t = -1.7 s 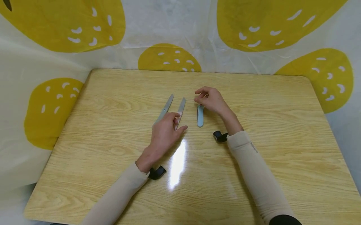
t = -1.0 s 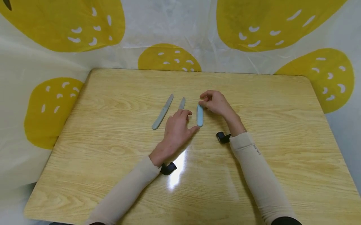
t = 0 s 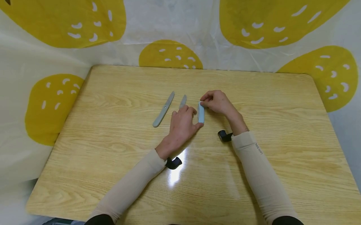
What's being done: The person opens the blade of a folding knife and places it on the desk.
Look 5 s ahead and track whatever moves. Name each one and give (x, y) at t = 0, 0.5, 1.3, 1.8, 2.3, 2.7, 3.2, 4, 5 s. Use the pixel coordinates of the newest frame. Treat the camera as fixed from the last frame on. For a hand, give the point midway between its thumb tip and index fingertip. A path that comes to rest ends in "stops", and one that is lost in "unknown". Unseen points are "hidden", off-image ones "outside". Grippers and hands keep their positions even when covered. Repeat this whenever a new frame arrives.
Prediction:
light blue folding knife: (201, 112) (202, 113) (195, 104) (192, 105) (192, 109) (192, 111) (189, 114) (191, 109) (189, 111)
left hand: (203, 120) (204, 121) (195, 113) (187, 104) (188, 102) (190, 102) (189, 101) (189, 98) (190, 101)
right hand: (205, 102) (205, 102) (206, 95) (205, 103) (200, 107) (194, 106) (194, 109) (196, 103) (193, 102)

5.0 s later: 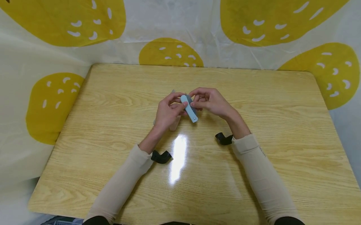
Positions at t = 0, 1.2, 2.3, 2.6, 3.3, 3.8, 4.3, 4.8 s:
light blue folding knife: (190, 109) (187, 110) (190, 112) (190, 111) (190, 108) (191, 105) (189, 102) (189, 100)
left hand: (190, 99) (184, 98) (186, 106) (185, 106) (183, 108) (184, 108) (182, 105) (181, 103)
right hand: (193, 101) (196, 98) (198, 98) (200, 96) (203, 90) (205, 87) stops

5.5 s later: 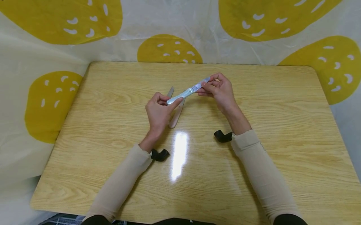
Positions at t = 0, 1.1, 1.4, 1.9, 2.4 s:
light blue folding knife: (186, 94) (197, 107) (198, 107) (199, 111) (199, 112)
left hand: (180, 100) (197, 119) (197, 117) (199, 121) (199, 124)
right hand: (208, 82) (209, 85) (210, 85) (209, 89) (208, 92)

